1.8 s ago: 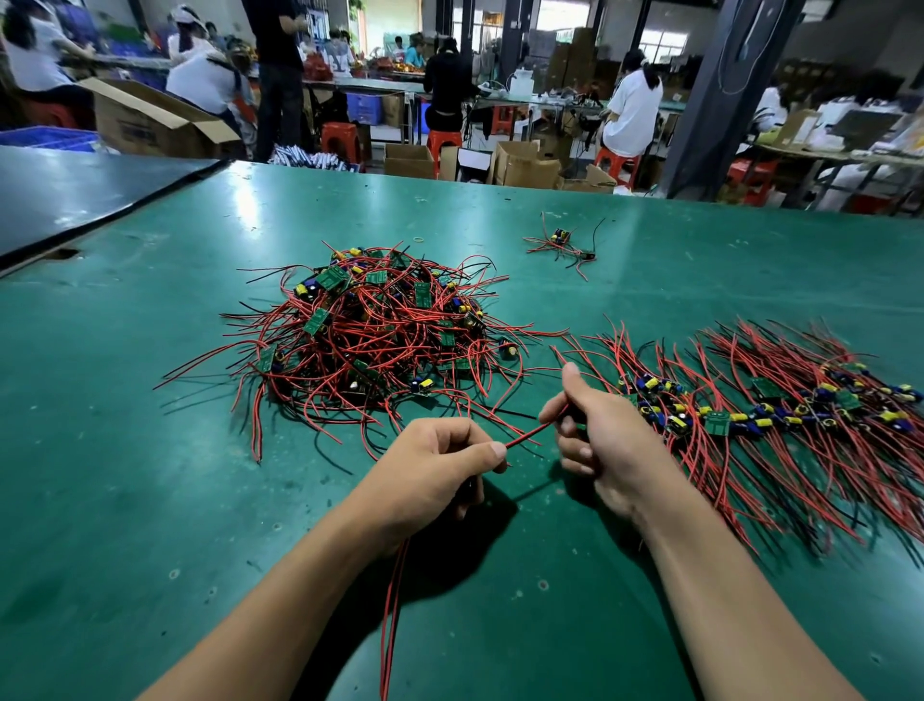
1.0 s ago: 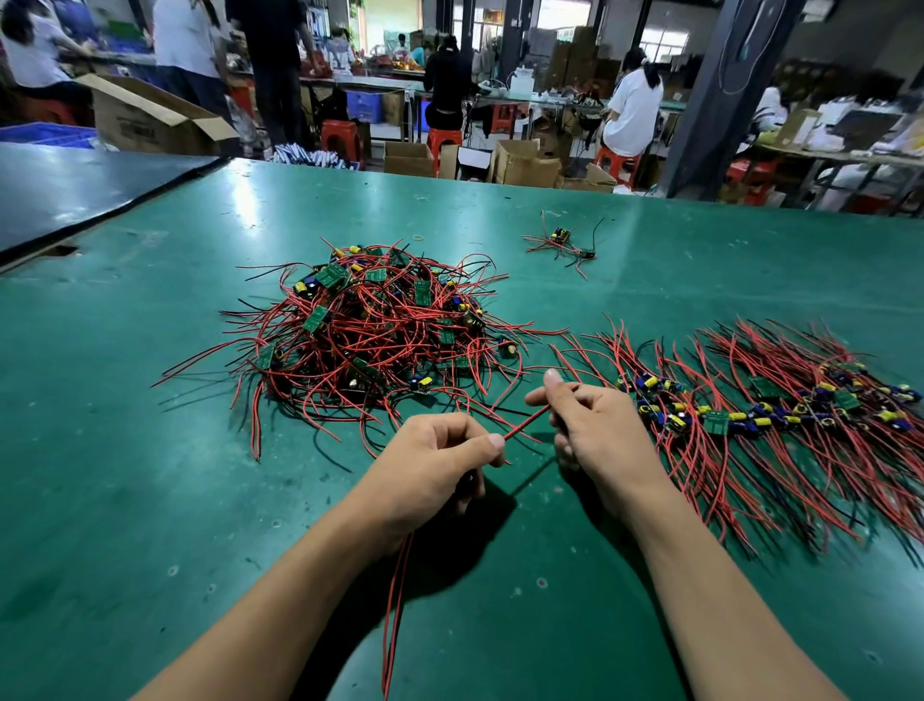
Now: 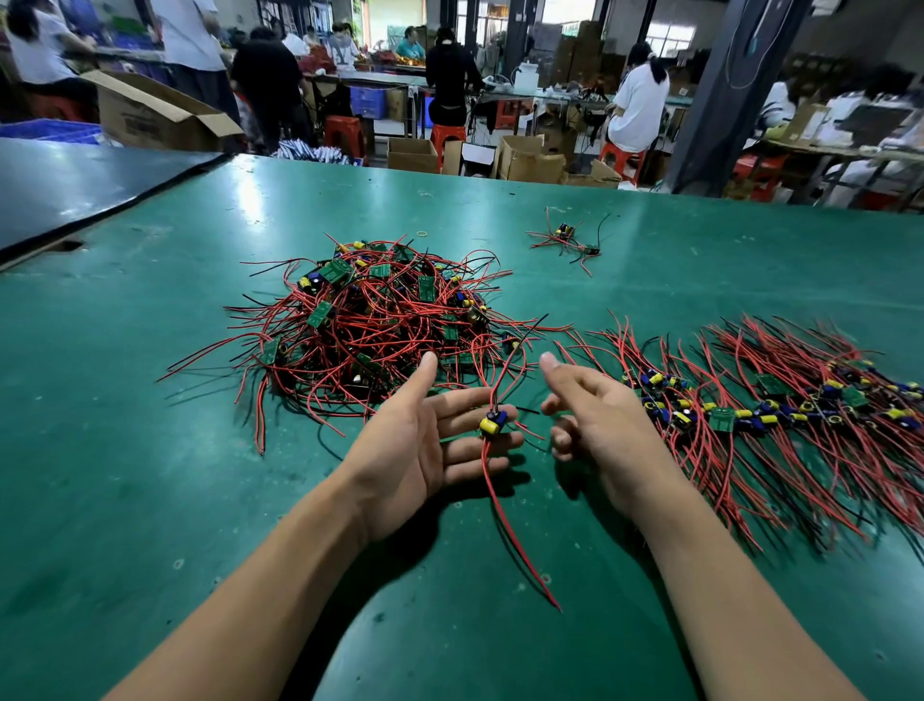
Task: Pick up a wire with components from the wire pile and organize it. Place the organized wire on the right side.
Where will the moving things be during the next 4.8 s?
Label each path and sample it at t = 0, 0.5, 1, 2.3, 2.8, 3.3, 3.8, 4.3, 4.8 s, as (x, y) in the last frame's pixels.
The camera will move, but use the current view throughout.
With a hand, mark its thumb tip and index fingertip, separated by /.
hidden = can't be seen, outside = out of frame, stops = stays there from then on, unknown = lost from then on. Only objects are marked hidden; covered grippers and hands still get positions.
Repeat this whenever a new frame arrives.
red-wired small circuit board: (494, 423) (529, 392) (605, 407) stops
red-wired small circuit board: (427, 377) (427, 377) (427, 377) (475, 376) (532, 407) (526, 439) (537, 456) (501, 468) (488, 463)
left hand: (436, 354)/(502, 398) (433, 352)/(495, 384) (450, 395)/(460, 392) (505, 415)/(520, 433) (542, 454)/(557, 463) (527, 416)/(543, 446) (540, 442)/(547, 454) (515, 443)/(523, 453) (500, 437)/(506, 459)
right hand: (544, 354)/(536, 377) (514, 390)/(528, 378) (608, 395)/(625, 371) (499, 381)/(489, 425) (530, 384)/(522, 375) (513, 408)/(525, 407) (531, 382)/(554, 375) (483, 409)/(466, 420) (498, 397)/(487, 399)

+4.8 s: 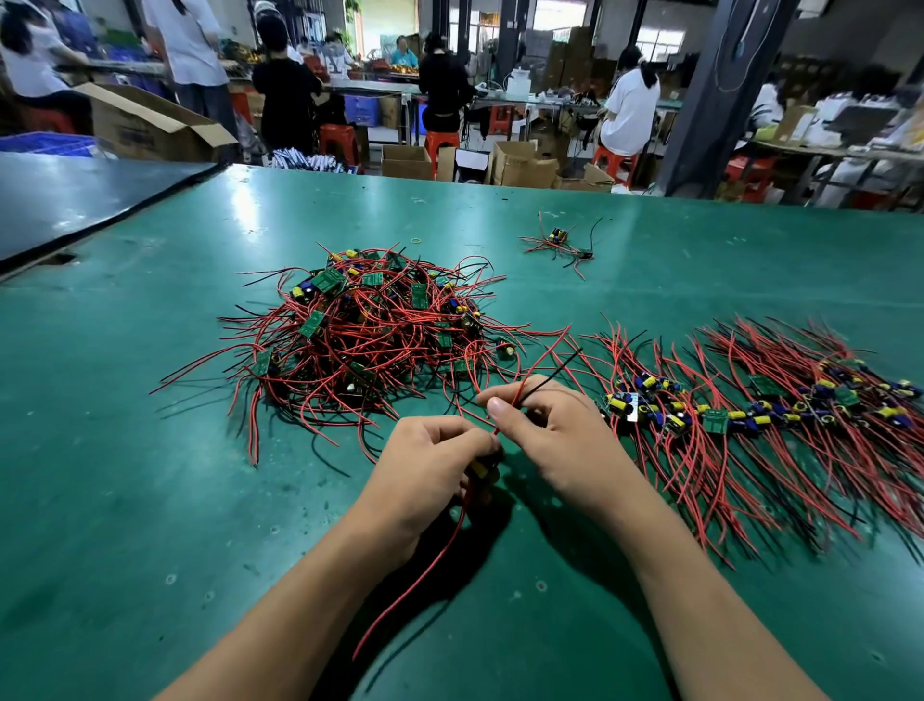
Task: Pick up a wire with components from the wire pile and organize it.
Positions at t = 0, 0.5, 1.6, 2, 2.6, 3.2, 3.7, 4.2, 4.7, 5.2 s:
red-wired small circuit board: (482, 470) (484, 469) (486, 483) (503, 516) (469, 507) (480, 501) (470, 480) (453, 426) (466, 377) (481, 400)
left hand: (494, 444)/(500, 466) (496, 431)/(512, 450) (507, 451)/(516, 473) (521, 452)/(537, 466) (499, 447)/(508, 471) (516, 446)/(524, 465) (471, 392)/(497, 423) (453, 400)/(440, 365) (436, 369)/(437, 353) (464, 381)/(498, 407)
right hand: (492, 403)/(481, 405) (490, 395)/(469, 414) (551, 358)/(509, 404) (533, 360)/(485, 402) (481, 397)/(461, 454) (567, 350)/(520, 392) (529, 359)/(496, 391) (484, 415)/(493, 429) (468, 390)/(466, 422) (494, 398)/(500, 418)

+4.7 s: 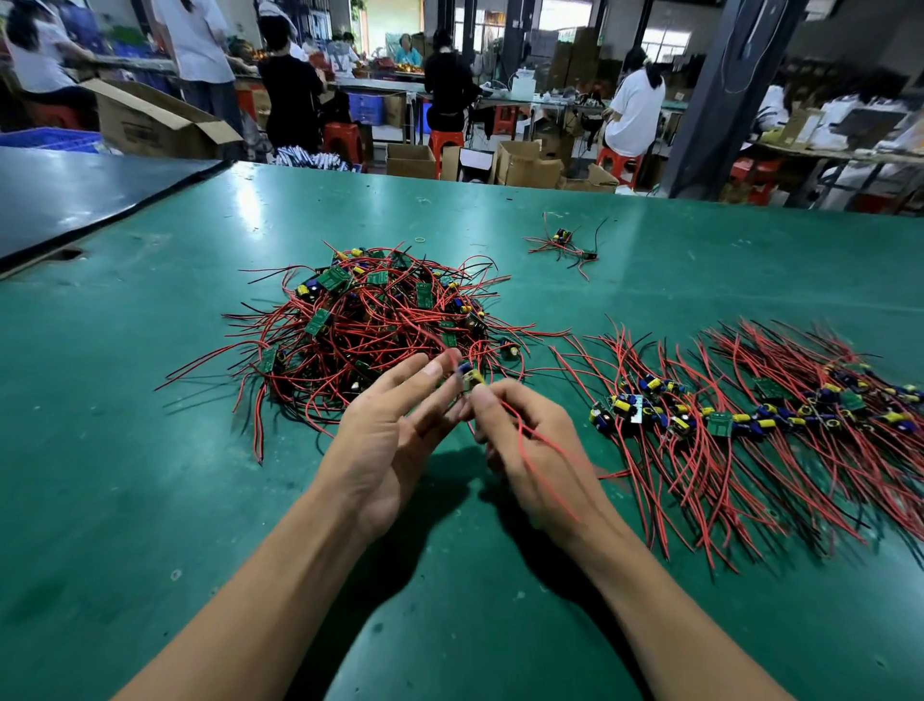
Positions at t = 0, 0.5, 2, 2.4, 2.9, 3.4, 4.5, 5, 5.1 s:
red-wired small circuit board: (471, 377) (487, 401) (499, 468) (499, 488) (490, 489) (476, 491) (460, 521) (463, 513) (463, 513)
left hand: (442, 369)/(442, 353) (470, 381)/(504, 408) (515, 451)/(510, 453) (518, 466)/(508, 471) (507, 436)/(515, 451) (512, 454)/(516, 468) (503, 432)/(503, 448) (510, 436)/(515, 455) (510, 437)/(515, 455)
right hand: (474, 390)/(471, 422) (501, 399)/(505, 419) (475, 414)/(457, 419) (513, 377)/(492, 406) (492, 380)/(468, 409) (494, 384)/(472, 428) (484, 389)/(449, 415) (529, 371)/(508, 400) (531, 367)/(509, 408)

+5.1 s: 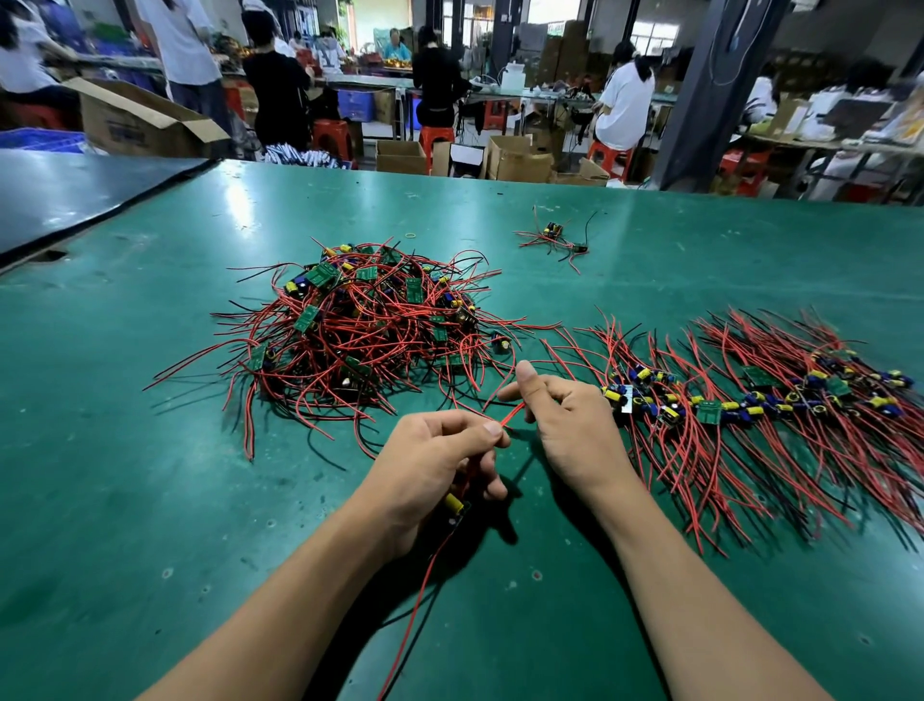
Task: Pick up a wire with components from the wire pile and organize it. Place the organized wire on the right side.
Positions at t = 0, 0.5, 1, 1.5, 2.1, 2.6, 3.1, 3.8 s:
red-wired small circuit board: (455, 506) (442, 461) (443, 442) (613, 382) hidden hidden hidden (571, 399)
red-wired small circuit board: (500, 345) (500, 345) (500, 345) (500, 345) (500, 345) (500, 345) (500, 345) (450, 378)
left hand: (500, 429)/(506, 447) (431, 358)/(472, 381) (360, 337)/(438, 350) (455, 396)/(471, 409) (458, 411)/(476, 419) (463, 412)/(479, 424) (462, 409)/(476, 418) (468, 413)/(474, 404)
right hand: (521, 359)/(500, 400) (529, 341)/(498, 379) (415, 459)/(443, 431) (590, 374)/(606, 353) (514, 408)/(490, 370) (511, 396)/(521, 411) (533, 376)/(530, 385) (469, 423)/(502, 451)

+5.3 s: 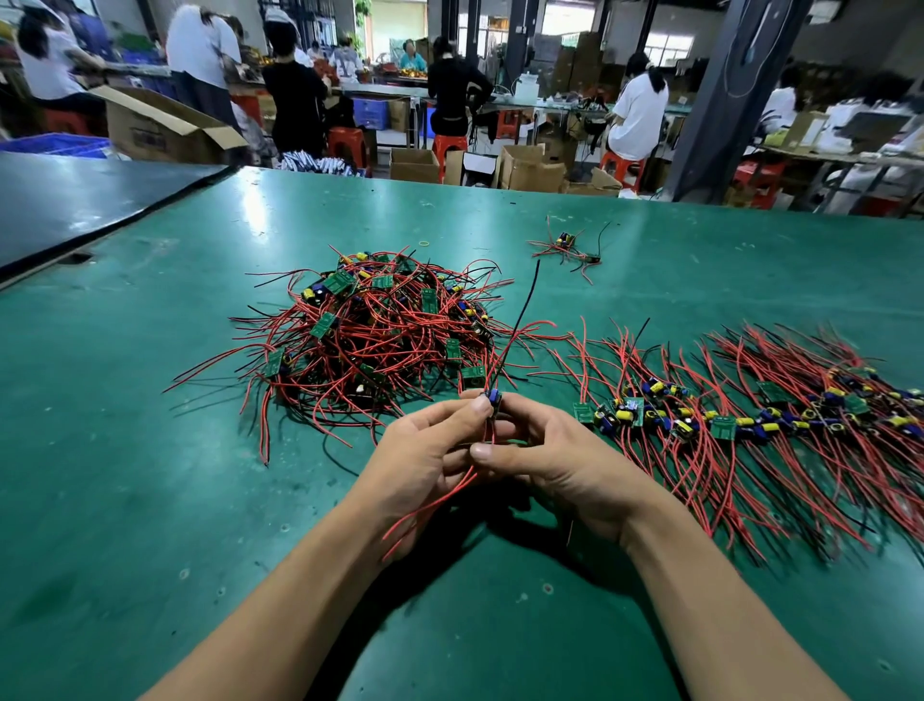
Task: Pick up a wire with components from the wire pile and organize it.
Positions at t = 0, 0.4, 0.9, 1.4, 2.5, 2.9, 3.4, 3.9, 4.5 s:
red-wired small circuit board: (492, 400) (524, 438) (520, 465) (502, 483) (478, 511) (476, 506) (473, 513) (473, 503) (473, 501)
left hand: (490, 407)/(501, 412) (520, 453)/(514, 447) (526, 436)/(540, 449) (518, 453)/(533, 469) (507, 434)/(520, 452) (515, 434)/(526, 461) (514, 442)/(526, 468) (513, 433)/(522, 462) (505, 425)/(514, 452)
right hand: (469, 448)/(452, 405) (514, 378)/(486, 401) (520, 365)/(489, 414) (494, 392)/(471, 425) (486, 390)/(464, 423) (536, 359)/(507, 400) (540, 363)/(513, 412) (540, 360)/(509, 402) (560, 351)/(507, 391)

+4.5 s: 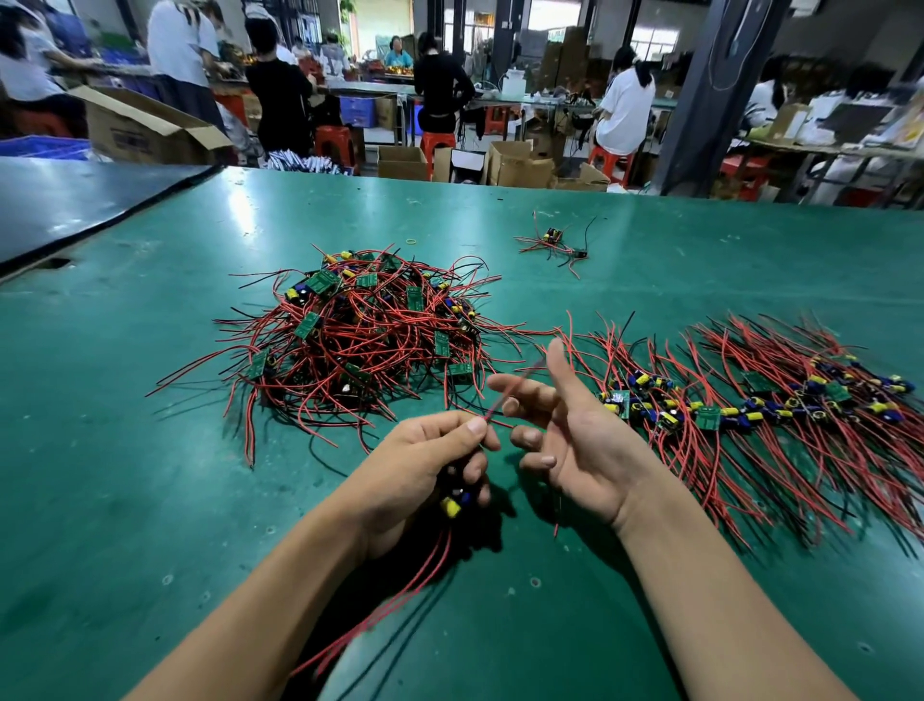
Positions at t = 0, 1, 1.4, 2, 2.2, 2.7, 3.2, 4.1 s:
red-wired small circuit board: (458, 499) (495, 379) (486, 429) (485, 463) (484, 464) (482, 473) (494, 487) (458, 472)
left hand: (488, 422)/(498, 449) (432, 396)/(462, 388) (481, 413)/(474, 421) (484, 450)/(507, 441) (484, 448)/(510, 443) (490, 442)/(502, 456) (509, 459)/(519, 475) (500, 437)/(503, 458)
right hand: (543, 346)/(491, 387) (501, 369)/(502, 408) (462, 397)/(465, 401) (463, 413)/(482, 423) (462, 410)/(486, 426) (468, 396)/(452, 423) (562, 352)/(536, 391) (500, 377)/(475, 413)

